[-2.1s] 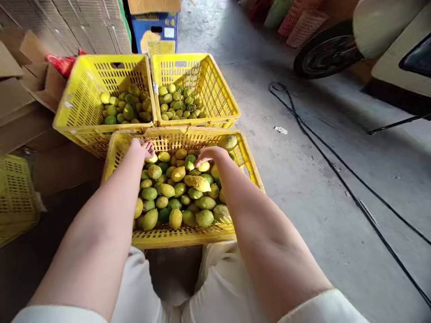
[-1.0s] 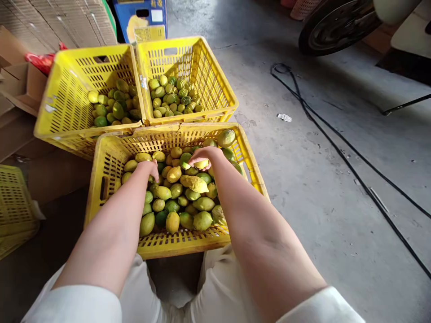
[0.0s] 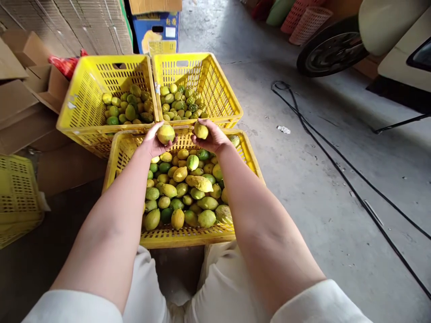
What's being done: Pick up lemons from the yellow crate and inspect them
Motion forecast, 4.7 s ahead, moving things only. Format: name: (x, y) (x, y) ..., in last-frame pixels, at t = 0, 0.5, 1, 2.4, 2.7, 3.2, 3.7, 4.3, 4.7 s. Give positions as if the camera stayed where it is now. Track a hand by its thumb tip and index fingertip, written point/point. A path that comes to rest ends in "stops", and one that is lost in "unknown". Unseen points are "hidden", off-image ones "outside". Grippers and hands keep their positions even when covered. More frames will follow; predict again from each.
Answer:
large yellow-green lemon: (166, 134) (165, 132) (169, 128) (171, 147) (171, 146) (175, 145) (175, 145) (172, 137) (177, 138)
small yellow-green lemon: (201, 130) (197, 126) (204, 126) (205, 149) (204, 149) (197, 149) (197, 142) (199, 137) (202, 138)
left hand: (164, 121)/(172, 127) (165, 117)/(171, 123) (165, 119)/(174, 119) (178, 138)/(174, 139) (175, 135)/(174, 140) (189, 146)/(176, 136) (179, 135)/(178, 136) (173, 130)/(175, 129) (182, 123)/(182, 131)
right hand: (195, 121)/(197, 123) (199, 118)/(199, 117) (194, 124)/(202, 118) (195, 142)/(197, 140) (194, 146)/(199, 144) (188, 145)/(192, 145) (193, 132)/(196, 133) (200, 126)/(200, 128) (199, 128)/(198, 130)

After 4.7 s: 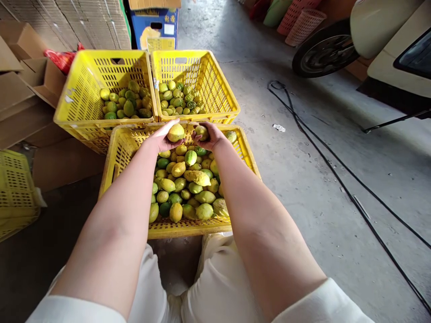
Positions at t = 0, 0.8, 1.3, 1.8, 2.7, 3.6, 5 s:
large yellow-green lemon: (176, 133) (167, 130) (171, 124) (167, 118) (170, 126) stops
small yellow-green lemon: (201, 133) (202, 130) (204, 127) (205, 116) (204, 126) (203, 121) (201, 125)
left hand: (181, 118)/(181, 126) (165, 116)/(173, 122) (166, 107)/(177, 116) (157, 111)/(166, 108) (164, 109)/(175, 120) (161, 113)/(171, 114) (165, 109)/(177, 110)
right hand: (198, 123)/(197, 125) (203, 119)/(198, 120) (199, 112)/(201, 117) (210, 111)/(206, 111) (204, 110)/(204, 118) (209, 104)/(201, 111) (199, 110)/(200, 115)

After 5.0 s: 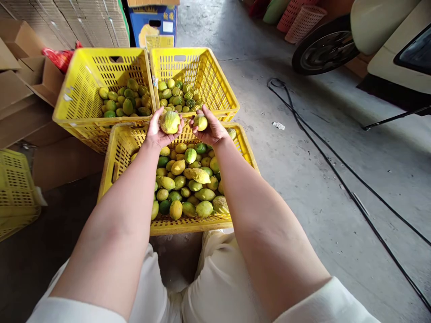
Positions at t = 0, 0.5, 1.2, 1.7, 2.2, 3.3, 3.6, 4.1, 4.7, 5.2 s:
large yellow-green lemon: (170, 122) (166, 121) (168, 116) (166, 117) (170, 125) (164, 111) (167, 123) (168, 117) (162, 115) (164, 119)
small yellow-green lemon: (200, 123) (198, 120) (202, 117) (201, 117) (198, 118) (204, 114) (198, 126) (207, 118) (205, 114) (203, 119)
left hand: (163, 106)/(176, 107) (160, 106)/(170, 109) (162, 102)/(178, 107) (156, 112)/(168, 108) (165, 106)/(174, 117) (152, 106)/(162, 103) (162, 107)/(171, 113) (159, 105)/(171, 111) (151, 107)/(160, 105) (156, 105)/(170, 107)
right hand: (198, 107)/(200, 112) (195, 110)/(195, 117) (199, 106)/(197, 110) (208, 116)/(204, 105) (202, 102)/(197, 111) (208, 105)/(203, 108) (194, 113)/(198, 115) (209, 105)/(205, 109) (211, 107)/(207, 107) (210, 111)/(206, 110)

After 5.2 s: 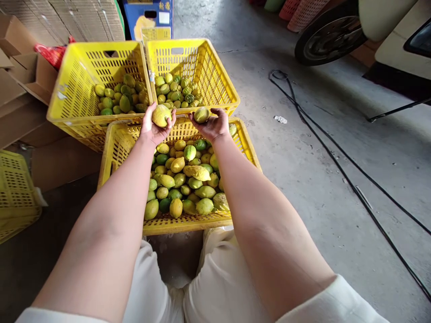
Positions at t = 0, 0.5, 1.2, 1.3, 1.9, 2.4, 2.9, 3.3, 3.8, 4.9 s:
large yellow-green lemon: (162, 116) (162, 112) (163, 116) (162, 114) (170, 118) (171, 117) (165, 117) (165, 114) (166, 115) (159, 115)
left hand: (152, 101)/(167, 103) (152, 100)/(170, 105) (154, 102)/(165, 103) (151, 104)/(166, 104) (167, 101)/(171, 107) (162, 107)/(169, 109) (155, 106)/(170, 110) (158, 105)/(168, 104) (153, 106)/(166, 102) (149, 99)/(166, 100)
right hand: (209, 106)/(204, 105) (199, 101)/(199, 105) (204, 100)/(204, 110) (208, 97)/(204, 109) (203, 102)/(204, 109) (213, 101)/(208, 104) (218, 97)/(210, 104) (207, 100)/(206, 107) (208, 108)/(204, 106) (196, 90)/(194, 101)

